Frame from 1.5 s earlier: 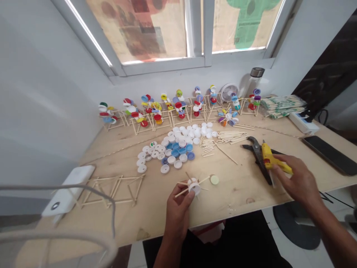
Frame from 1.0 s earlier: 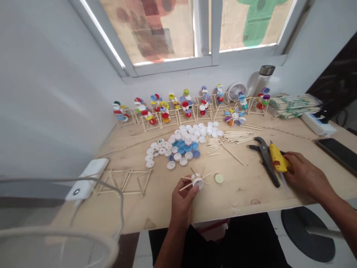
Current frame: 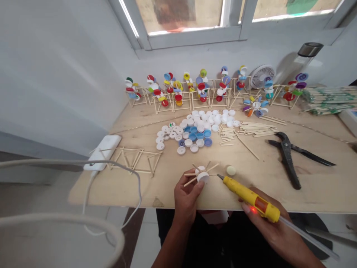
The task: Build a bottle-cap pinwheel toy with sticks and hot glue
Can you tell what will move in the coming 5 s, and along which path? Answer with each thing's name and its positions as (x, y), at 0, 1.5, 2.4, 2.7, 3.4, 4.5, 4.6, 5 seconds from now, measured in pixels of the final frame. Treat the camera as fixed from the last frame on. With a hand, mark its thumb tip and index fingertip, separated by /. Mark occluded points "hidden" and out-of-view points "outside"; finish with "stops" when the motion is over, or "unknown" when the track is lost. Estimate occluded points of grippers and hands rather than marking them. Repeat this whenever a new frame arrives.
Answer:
white cap hub with stick spokes: (202, 175) (203, 178) (203, 178) (203, 178) (201, 177) (202, 177) (199, 178) (189, 174)
yellow hot glue gun: (251, 199) (244, 194) (243, 192) (243, 192) (249, 199) (314, 160) (313, 159) (306, 158)
left hand: (203, 182)/(198, 173) (207, 188)/(199, 178) (207, 187)/(199, 178) (207, 187)/(199, 178) (205, 186)/(198, 176) (204, 186)/(198, 177) (201, 186)/(196, 176) (188, 181)/(187, 172)
right hand: (246, 207)/(243, 202) (239, 200)/(241, 205) (238, 198)/(244, 207) (238, 198)/(244, 206) (243, 206)/(242, 206) (315, 167)/(314, 159) (312, 166)/(313, 159) (311, 165)/(307, 157)

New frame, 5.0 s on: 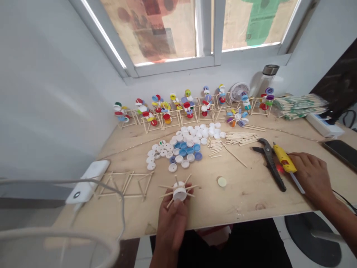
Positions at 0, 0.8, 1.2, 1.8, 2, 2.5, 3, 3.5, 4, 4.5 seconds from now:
white cap hub with stick spokes: (179, 191) (192, 187) (199, 186) (196, 186) (196, 188) (194, 187) (196, 188) stops
pale green bottle cap: (222, 182) (222, 182) (223, 181) (225, 173) (219, 171) (224, 173) (220, 181) (215, 183) (213, 184) (212, 185)
left hand: (178, 199)/(177, 189) (193, 195)/(190, 185) (200, 194)/(194, 186) (196, 195)/(193, 185) (195, 197)/(192, 187) (194, 196)/(191, 186) (196, 196)/(192, 186) (197, 196)/(192, 186) (198, 195)/(193, 187) (199, 196)/(195, 189)
right hand: (290, 165)/(286, 158) (231, 187)/(226, 176) (225, 186)/(222, 179) (226, 177)/(223, 172) (220, 175)/(217, 169) (223, 176)/(222, 170) (221, 184)/(218, 178) (218, 186)/(213, 179) (215, 187)/(211, 179) (214, 189)/(211, 180)

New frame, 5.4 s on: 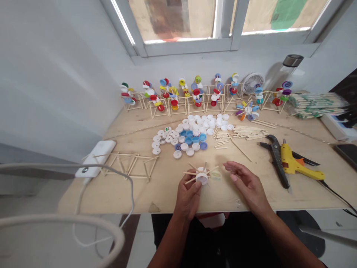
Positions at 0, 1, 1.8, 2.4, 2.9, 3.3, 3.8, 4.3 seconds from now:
white cap hub with stick spokes: (201, 176) (199, 180) (191, 182) (197, 177) (200, 178) (200, 179) stops
yellow hot glue gun: (291, 161) (291, 161) (291, 161) (291, 161) (289, 161) (290, 161) (260, 200) (240, 202)
pale green bottle cap: (216, 176) (212, 182) (206, 186) (210, 181) (214, 183) (214, 183) (214, 181) hidden
dark blue bottle cap: (203, 146) (203, 146) (204, 150) (219, 167) stops
left hand: (201, 182)/(198, 173) (200, 186)/(200, 179) (189, 187)/(192, 179) (193, 181)/(196, 176) (198, 181)/(199, 177) (199, 182)/(199, 178) (206, 188)/(201, 178) (203, 189)/(199, 179)
right hand: (230, 175)/(227, 164) (215, 166)/(212, 163) (205, 152)/(206, 147) (223, 171)/(218, 166) (302, 174)/(296, 161) (299, 171)/(296, 164) (252, 204)/(248, 197) (233, 207)/(239, 212)

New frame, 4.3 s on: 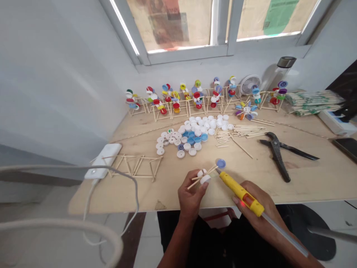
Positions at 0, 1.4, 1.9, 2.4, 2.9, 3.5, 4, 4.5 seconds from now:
yellow hot glue gun: (242, 194) (239, 190) (242, 187) (244, 196) (338, 173) (293, 154) (290, 157) (290, 157)
right hand: (235, 198)/(241, 203) (234, 193)/(242, 201) (237, 191)/(245, 198) (240, 199)/(236, 194) (303, 170)/(310, 161) (297, 161)/(292, 154) unknown

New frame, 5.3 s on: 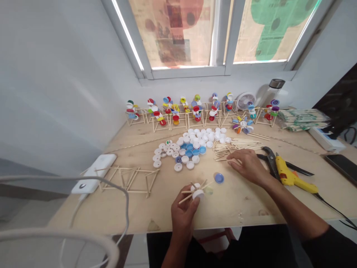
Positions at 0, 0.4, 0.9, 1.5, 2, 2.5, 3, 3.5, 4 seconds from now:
white cap hub with stick spokes: (197, 191) (197, 191) (197, 191) (197, 190) (204, 198) (207, 200) (209, 201) (213, 203) (214, 200)
pale green bottle cap: (209, 191) (209, 191) (209, 191) (208, 191) (216, 199) (220, 203) (221, 207) (222, 216) (219, 217)
light blue bottle cap: (202, 150) (202, 150) (202, 150) (212, 154) (229, 188) (225, 192) (224, 195) (228, 205) (228, 204)
left hand: (199, 198)/(195, 189) (199, 198)/(194, 189) (199, 198)/(194, 188) (199, 195)/(196, 188) (208, 205)/(203, 195) (211, 208)/(207, 196) (211, 209)/(208, 198) (214, 210)/(213, 200) (214, 208)/(213, 194)
right hand: (230, 162)/(227, 162) (225, 160)/(223, 162) (208, 153)/(208, 150) (214, 159)/(213, 154) (233, 194)/(229, 183) (228, 199)/(223, 187) (226, 203)/(222, 191) (228, 207)/(222, 193) (221, 209)/(218, 199)

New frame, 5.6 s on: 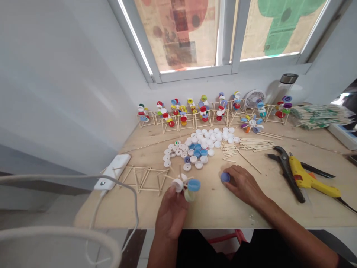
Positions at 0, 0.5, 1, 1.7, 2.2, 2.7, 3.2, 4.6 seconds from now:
white cap hub with stick spokes: (180, 183) (170, 184) (187, 195) stops
pale green bottle cap: (190, 196) (181, 195) (194, 210) stops
dark blue bottle cap: (225, 177) (227, 178) (215, 164) stops
light blue bottle cap: (194, 185) (183, 185) (201, 202) stops
white bottle cap with red top: (211, 153) (211, 153) (211, 153) (202, 147) (203, 146) hidden hidden (204, 148)
left hand: (174, 185)/(176, 184) (166, 188)/(166, 183) (182, 197)/(184, 196) (181, 198)/(185, 195) (180, 198)/(184, 196) (180, 199)/(185, 194) stops
right hand: (227, 181)/(224, 177) (228, 182)/(226, 179) (213, 157)/(211, 153) (203, 151)/(203, 152) (207, 145)/(206, 147) (202, 147)/(204, 148) (203, 145)/(205, 146) (203, 144)/(204, 146)

